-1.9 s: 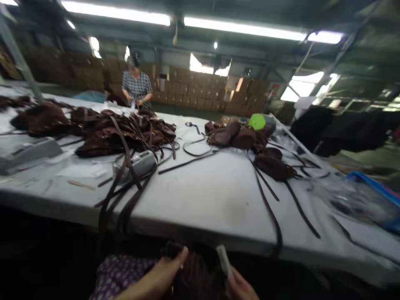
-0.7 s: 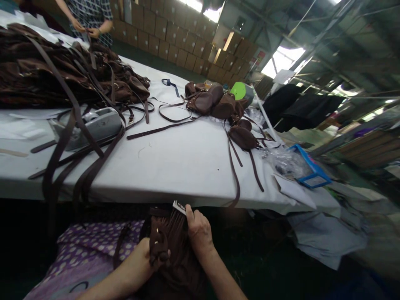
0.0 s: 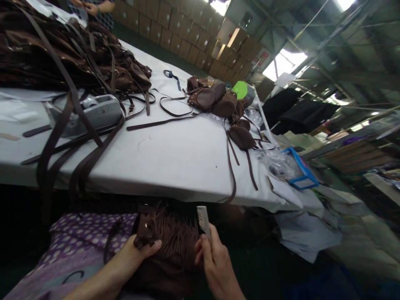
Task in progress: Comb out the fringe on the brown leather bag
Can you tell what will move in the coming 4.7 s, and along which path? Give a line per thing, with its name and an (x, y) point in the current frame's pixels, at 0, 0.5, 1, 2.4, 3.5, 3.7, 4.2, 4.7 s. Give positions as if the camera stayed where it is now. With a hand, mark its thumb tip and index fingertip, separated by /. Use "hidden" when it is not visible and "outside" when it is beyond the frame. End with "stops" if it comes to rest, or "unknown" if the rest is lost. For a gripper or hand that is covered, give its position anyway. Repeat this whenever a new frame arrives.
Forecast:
brown fringed leather bag: (168, 247) (163, 255) (166, 252) (165, 262) (167, 260) (165, 261) (162, 246) (163, 249)
white plastic comb: (205, 227) (178, 228) (186, 242) (199, 238) (202, 239) (223, 239) (191, 246) (196, 234)
left hand: (164, 239)/(166, 240) (170, 268)/(173, 275) (164, 237)/(165, 242) (167, 261)/(166, 272) (162, 263)/(156, 262) (156, 241)/(154, 236) (159, 235)/(157, 224) (165, 253)/(159, 229)
right hand: (204, 231)/(198, 225) (193, 240)/(185, 229) (200, 267)/(188, 238) (216, 255)/(203, 234) (218, 262)/(207, 238) (227, 250)/(223, 234) (205, 265)/(192, 239) (210, 250)/(198, 228)

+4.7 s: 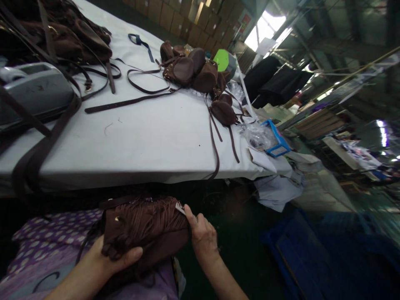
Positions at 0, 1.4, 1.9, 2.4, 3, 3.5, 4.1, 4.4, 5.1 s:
brown fringed leather bag: (144, 233) hidden hidden (106, 235) (109, 231) (114, 228) (117, 229) (116, 228) (119, 230)
white plastic comb: (182, 211) (178, 205) (192, 193) (176, 203) (178, 213) (210, 201) (172, 210) (176, 213) (192, 227)
right hand: (197, 222)/(185, 205) (189, 221)/(181, 204) (203, 202)/(196, 190) (189, 199)/(176, 191) (184, 209)/(177, 204) (217, 211)/(211, 201) (181, 212)/(177, 206) (183, 211)/(179, 207) (190, 219)/(186, 220)

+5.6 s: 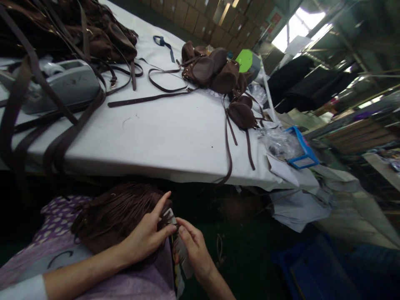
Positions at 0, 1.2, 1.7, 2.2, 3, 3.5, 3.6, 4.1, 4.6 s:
brown fringed leather bag: (121, 222) (124, 220) (121, 217) (122, 217) (122, 211) (129, 214) (128, 215) (129, 215) (141, 214)
white plastic comb: (176, 230) (200, 249) (194, 237) (174, 224) (170, 210) (170, 207) (169, 207) (173, 209) (197, 217)
left hand: (174, 224)/(170, 192) (175, 217)/(169, 225) (167, 207)/(165, 217) (172, 221)/(166, 231) (159, 194)/(166, 195) (83, 184)/(82, 178) (80, 193)/(77, 183) (102, 201)/(112, 200) (122, 197)/(140, 205)
right hand: (179, 224)/(173, 219) (209, 258)/(195, 249) (192, 226)/(192, 216) (172, 219)/(170, 213) (159, 212)/(166, 202) (161, 209)/(165, 205) (160, 209)/(165, 205) (162, 210)/(167, 208) (194, 224)/(197, 211)

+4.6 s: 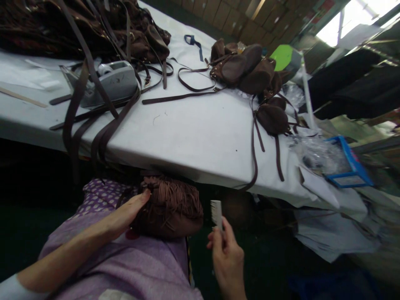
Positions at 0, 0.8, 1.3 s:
brown fringed leather bag: (166, 208) (168, 221) (165, 228)
white plastic comb: (218, 222) (226, 222) (233, 224)
left hand: (153, 190)/(164, 199) (147, 196)/(155, 203) (147, 207)/(153, 203)
right hand: (215, 228)/(218, 215) (230, 233)/(229, 217) (243, 242)/(234, 223)

